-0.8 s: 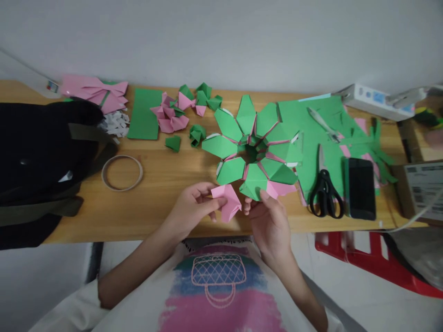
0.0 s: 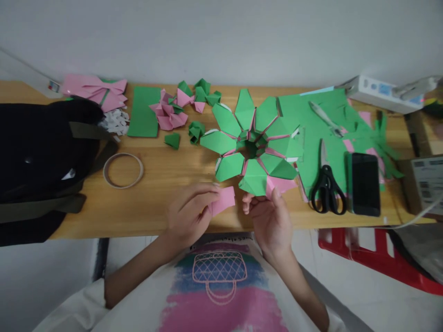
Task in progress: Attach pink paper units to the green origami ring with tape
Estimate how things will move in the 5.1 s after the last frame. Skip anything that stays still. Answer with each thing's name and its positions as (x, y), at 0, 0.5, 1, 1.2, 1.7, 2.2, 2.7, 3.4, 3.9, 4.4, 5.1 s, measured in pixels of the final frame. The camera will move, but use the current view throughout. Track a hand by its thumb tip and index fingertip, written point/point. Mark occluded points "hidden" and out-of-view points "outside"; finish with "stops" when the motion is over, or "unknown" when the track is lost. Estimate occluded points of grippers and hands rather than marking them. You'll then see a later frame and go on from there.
folded pink paper unit: (223, 200) (226, 197) (228, 188) (230, 188) (231, 189) (231, 190) (232, 191) (234, 191) (238, 191) (239, 188) (242, 185)
left hand: (210, 198)/(223, 201) (210, 198)/(226, 202) (215, 192)/(226, 192) (218, 192)/(229, 191) (217, 192)/(226, 192) (218, 194)/(226, 195) (219, 196)/(227, 196) (220, 197)/(232, 198) (221, 197)/(234, 196) (242, 199)/(239, 193) (245, 195)/(242, 183)
right hand: (272, 185)/(253, 197) (258, 182)/(251, 199) (257, 182)/(253, 205) (257, 183)/(252, 207) (255, 183)/(250, 199) (255, 184)/(250, 203) (255, 185)/(252, 205) (253, 187)/(249, 204) (254, 187)/(250, 204) (254, 186)/(251, 204) (264, 184)/(257, 205)

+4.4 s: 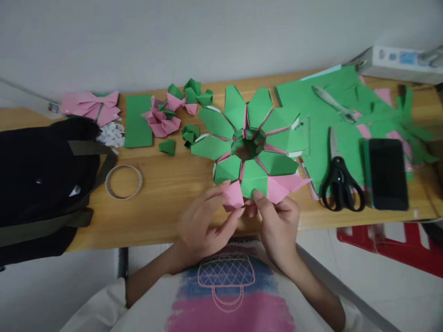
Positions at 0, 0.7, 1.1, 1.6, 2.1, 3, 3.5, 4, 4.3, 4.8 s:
green origami ring: (248, 145) (248, 144) (247, 144) (247, 144) (247, 143) (247, 144) (249, 143) (253, 142) (255, 143) (257, 132)
folded pink paper unit: (233, 196) (235, 193) (234, 193) (237, 194) (238, 196) (237, 193) (242, 193) (253, 195) (257, 196) (266, 187)
left hand: (240, 206)/(235, 200) (242, 201)/(238, 189) (241, 204)/(232, 191) (245, 206)/(235, 193) (248, 206)/(236, 195) (242, 203)/(240, 196) (248, 209)/(245, 190) (244, 210)/(249, 198) (235, 209)/(243, 202) (155, 125)/(159, 131)
right hand: (253, 191)/(251, 210) (263, 188)/(258, 210) (252, 187)/(256, 208) (252, 188)/(255, 208) (251, 188)/(253, 205) (249, 189)/(251, 207) (247, 189)/(244, 190) (252, 188)/(257, 195) (258, 180)/(263, 184) (278, 171)/(283, 195)

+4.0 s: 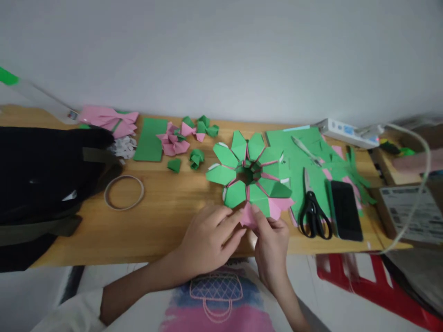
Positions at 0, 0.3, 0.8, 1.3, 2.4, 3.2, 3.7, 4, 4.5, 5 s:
folded pink paper unit: (248, 216) (252, 217) (259, 210) stops
folded pink paper unit: hidden hidden (170, 141) (184, 157) (234, 238) (217, 212) (211, 210) (210, 209) (215, 218) (216, 232)
left hand: (240, 229)/(244, 219) (234, 225)/(240, 221) (170, 147)/(171, 152) (180, 161)/(179, 166) (220, 241)/(228, 242) (191, 205)/(198, 203) (158, 165)/(162, 162) (203, 209)/(205, 202) (213, 220)/(219, 220) (209, 225)/(210, 238)
right hand: (248, 209)/(250, 216) (252, 204)/(256, 208) (269, 197)/(271, 218) (308, 228)/(280, 226) (240, 237)/(238, 227) (219, 219)/(219, 208) (220, 220)/(219, 213) (217, 210)/(218, 207) (227, 224)/(224, 223) (235, 231)/(233, 228)

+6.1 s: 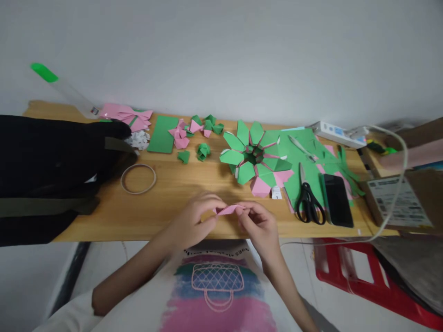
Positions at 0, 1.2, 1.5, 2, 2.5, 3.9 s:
green origami ring: (254, 155) (254, 155) (254, 155) (254, 151) (255, 160) (240, 161)
folded pink paper unit: (260, 187) (260, 187) (260, 187) (263, 180) (281, 188) (274, 182)
folded pink paper unit: (230, 209) (231, 202) (229, 206) (217, 195) (229, 213) (247, 215)
left hand: (221, 213)/(229, 217) (223, 200)/(224, 200) (228, 199)/(225, 191) (220, 189)/(213, 188) (231, 203)/(231, 204) (245, 213)/(251, 207)
right hand: (236, 209)/(234, 208) (234, 196)/(228, 197) (232, 198)/(226, 201) (242, 179)/(238, 179) (263, 195)/(260, 200) (250, 194)/(250, 199)

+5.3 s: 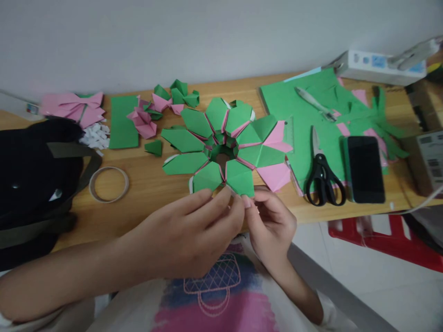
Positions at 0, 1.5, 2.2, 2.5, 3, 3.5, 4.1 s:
left hand: (235, 229)/(242, 212) (233, 225)/(243, 209) (230, 230)/(242, 209) (228, 231)/(240, 210) stops

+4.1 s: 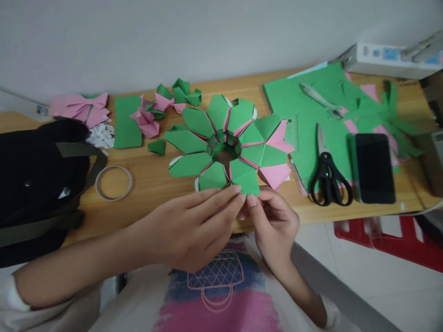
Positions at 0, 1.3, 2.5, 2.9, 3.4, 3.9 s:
right hand: (248, 197)/(246, 204) (248, 199)/(247, 204) (242, 198)/(240, 205) stops

